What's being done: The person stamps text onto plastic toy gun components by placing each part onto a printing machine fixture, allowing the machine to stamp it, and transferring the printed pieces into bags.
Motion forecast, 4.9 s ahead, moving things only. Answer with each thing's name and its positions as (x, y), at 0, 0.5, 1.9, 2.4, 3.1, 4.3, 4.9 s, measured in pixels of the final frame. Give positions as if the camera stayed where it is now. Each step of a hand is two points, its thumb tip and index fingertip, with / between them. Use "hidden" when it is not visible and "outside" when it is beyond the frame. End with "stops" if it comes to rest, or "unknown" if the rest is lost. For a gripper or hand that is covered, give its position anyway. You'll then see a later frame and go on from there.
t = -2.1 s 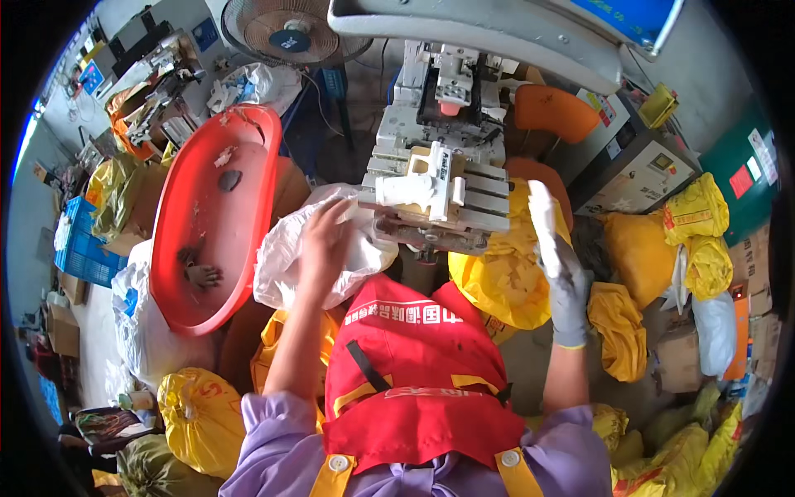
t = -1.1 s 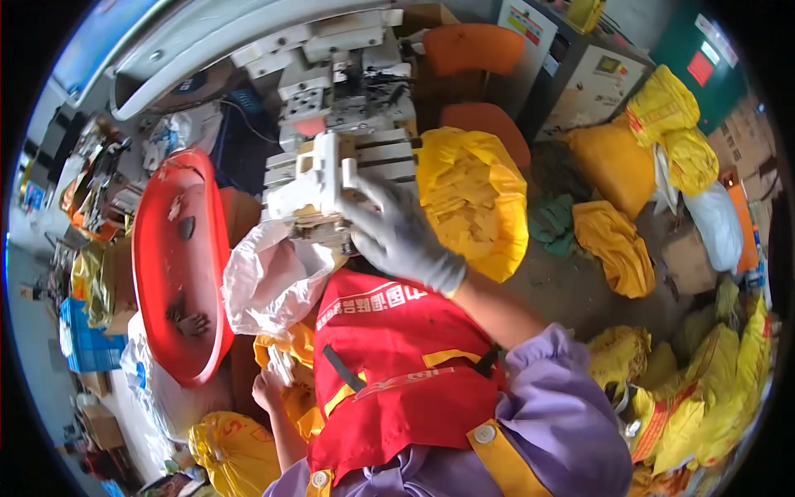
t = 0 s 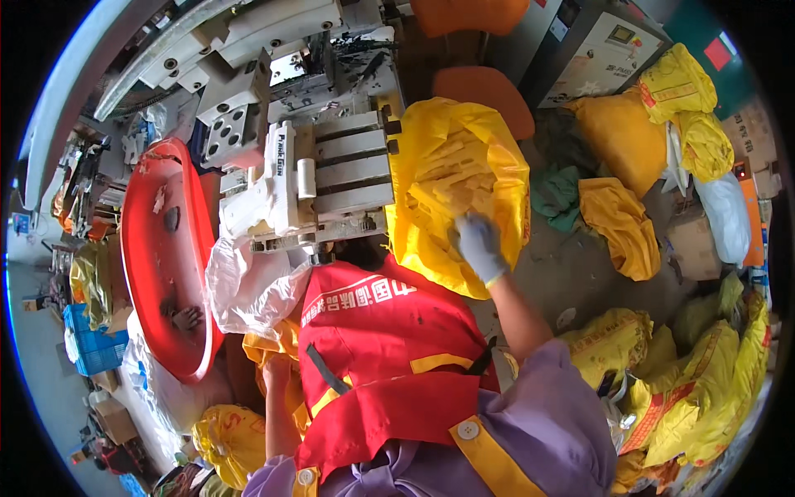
white plastic toy gun shell: (267, 193) (267, 193) (267, 193) (267, 193) (267, 193) (267, 193) (221, 186)
white plastic toy gun shell: hidden hidden hidden hidden hidden (373, 278) (340, 144)
left hand: (286, 358)/(284, 361) (252, 345)/(253, 347) (278, 375)/(278, 378) (269, 342)/(269, 340) (233, 321)/(238, 314) (343, 310)/(340, 290) (191, 194)/(194, 200)
right hand: (460, 240)/(456, 225) (472, 221)/(460, 208) (440, 224)/(438, 209) (484, 175)/(490, 159) (454, 221)/(449, 208) (401, 327)/(392, 293) (384, 198)/(370, 149)

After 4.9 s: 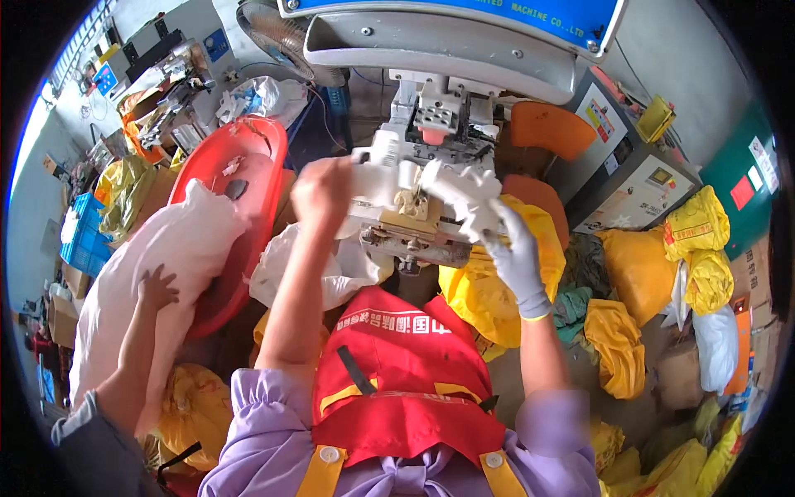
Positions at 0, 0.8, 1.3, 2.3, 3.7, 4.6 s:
white plastic toy gun shell: (378, 176) (290, 363) hidden hidden hidden hidden
white plastic toy gun shell: (462, 195) (390, 205) (390, 205) (366, 178) hidden hidden
white plastic toy gun shell: hidden hidden hidden (457, 199) (409, 202) (409, 202)
white plastic toy gun shell: hidden hidden hidden hidden (521, 265) (442, 304)
left hand: (349, 168)/(344, 174) (269, 359)/(271, 360) (282, 348)/(282, 342) (335, 172)/(334, 169) (281, 341)/(283, 342) (402, 300)/(402, 282)
right hand: (487, 236)/(493, 203) (528, 275)/(526, 266) (517, 275)/(521, 271) (482, 238)/(484, 204) (523, 278)/(524, 276) (462, 336)/(465, 303)

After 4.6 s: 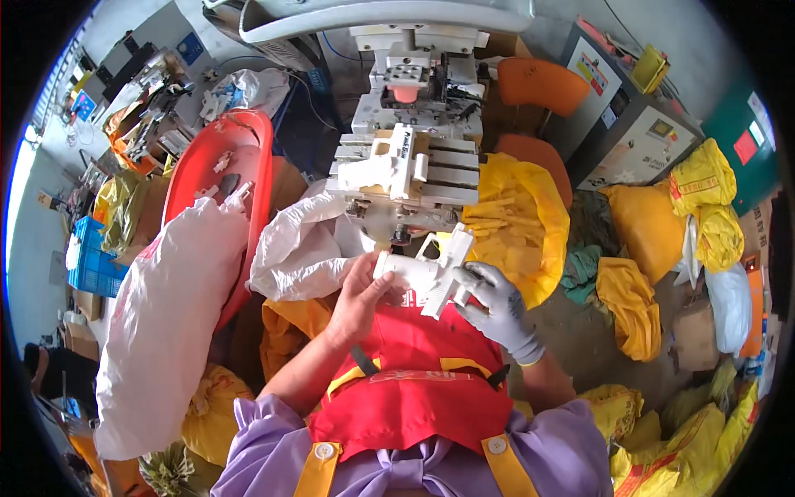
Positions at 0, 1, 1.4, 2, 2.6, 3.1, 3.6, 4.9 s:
white plastic toy gun shell: (385, 166) (276, 299) (290, 332) (297, 350) hidden hidden hidden hidden
white plastic toy gun shell: (431, 272) (379, 155) (388, 166) (385, 168) (385, 168) (385, 168) (390, 163) hidden
white plastic toy gun shell: hidden hidden hidden hidden hidden (523, 264) (535, 231) (384, 168)
left hand: (390, 272)/(390, 253) (252, 303)/(259, 307) (267, 335)/(275, 340) (294, 336)/(289, 337) (302, 324)/(299, 329) (342, 287)/(341, 284) (367, 177)/(361, 164) (278, 342)/(276, 342)
right hand: (459, 304)/(457, 269) (414, 165)/(399, 152) (431, 177)/(413, 159) (492, 244)/(495, 235) (487, 231)/(490, 223) (524, 258)/(525, 248) (545, 243)/(547, 232) (518, 234)/(518, 231)

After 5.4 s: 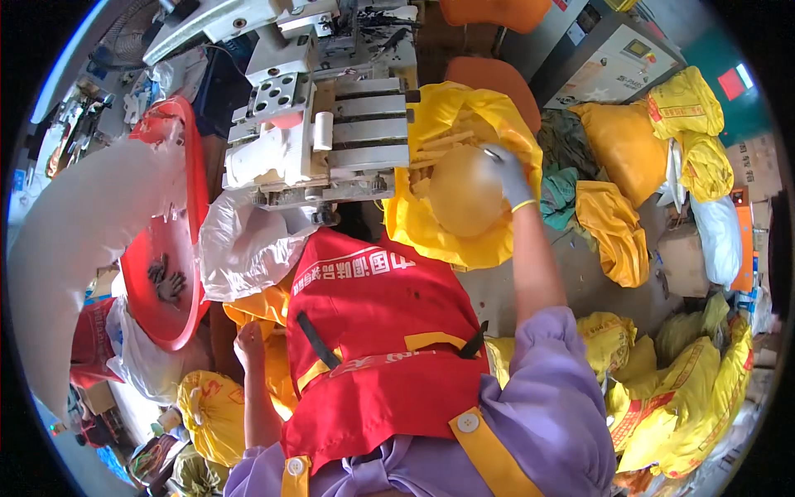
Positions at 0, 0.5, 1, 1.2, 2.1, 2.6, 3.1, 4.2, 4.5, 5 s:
white plastic toy gun shell: (276, 152) (276, 152) (276, 152) (276, 152) (249, 342) (266, 344) hidden hidden hidden hidden
white plastic toy gun shell: hidden hidden hidden (501, 164) (270, 141) (270, 150) stops
left hand: (256, 325)/(256, 327) (269, 324)/(268, 325) (249, 296)/(248, 291) (238, 218)/(231, 202) (231, 350)/(237, 353) (247, 351)/(249, 353) (255, 340)/(257, 345) (277, 324)/(280, 329) (275, 309)/(277, 314) (253, 294)/(253, 290)
right hand: (478, 162)/(477, 152) (455, 199)/(474, 179) (472, 195)/(492, 178) (494, 192)/(505, 174) (328, 136)/(302, 116) (461, 169)/(461, 163) (472, 208)/(471, 194) (484, 166)/(483, 160) (504, 176)/(499, 172) (470, 241)/(470, 231)

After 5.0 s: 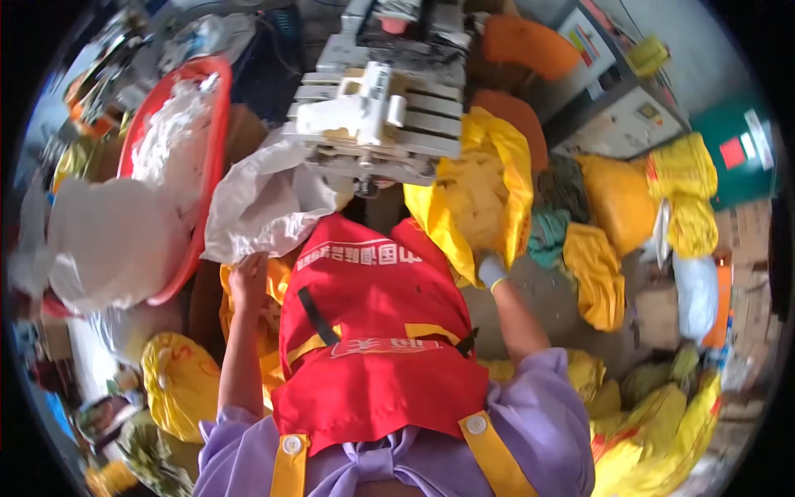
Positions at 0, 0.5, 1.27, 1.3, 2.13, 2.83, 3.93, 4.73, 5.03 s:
white plastic toy gun shell: (353, 109) (353, 109) (353, 109) (353, 109) (294, 124) (272, 332) hidden hidden hidden
white plastic toy gun shell: hidden hidden (527, 189) (532, 189) (427, 123) (358, 115) stops
white plastic toy gun shell: hidden hidden hidden hidden hidden hidden (484, 189) (416, 245) (448, 224)
left hand: (264, 257)/(264, 254) (298, 235)/(298, 233) (326, 108)/(322, 94) (322, 111)/(318, 97) (256, 139)/(257, 136) (246, 326)/(237, 324) (216, 303)/(213, 296) (397, 243)/(396, 227) (382, 239)/(386, 226)
right hand: (472, 258)/(473, 250) (471, 220)/(474, 217) (551, 214)/(546, 204) (548, 217)/(544, 206) (461, 168)/(464, 128) (412, 168)/(402, 136) (486, 201)/(490, 196) (433, 286)/(445, 254) (465, 260)/(475, 233)

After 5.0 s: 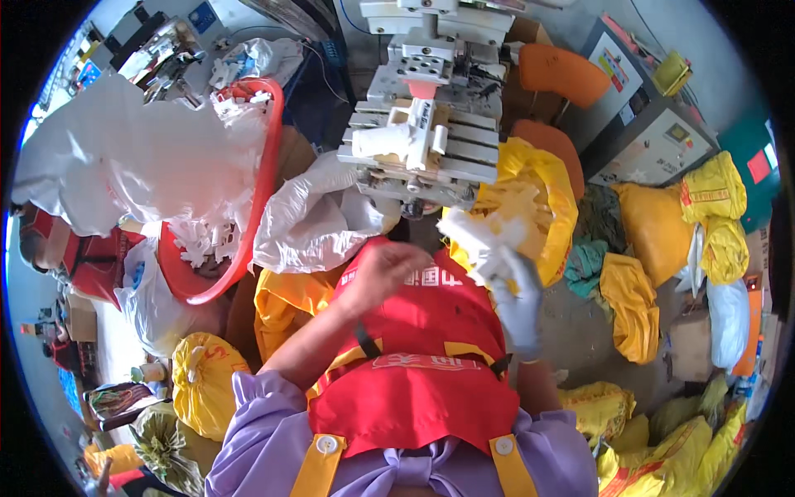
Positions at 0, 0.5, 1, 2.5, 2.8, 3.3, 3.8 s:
white plastic toy gun shell: (400, 138) (374, 112) (287, 279) hidden hidden hidden hidden
white plastic toy gun shell: (481, 242) (468, 127) (398, 137) (398, 139) (398, 139) (398, 139) (407, 132)
left hand: (419, 254)/(423, 243) (334, 107)/(329, 116) (259, 289)/(264, 297) (282, 339)/(280, 345) (284, 346)/(284, 352) (300, 225)/(299, 221) (392, 121)/(378, 126)
right hand: (496, 277)/(506, 250) (492, 161)/(499, 129) (427, 162)/(413, 127) (516, 208)/(516, 206) (504, 196)/(504, 198) (524, 217)/(528, 215) (542, 238)/(546, 236)

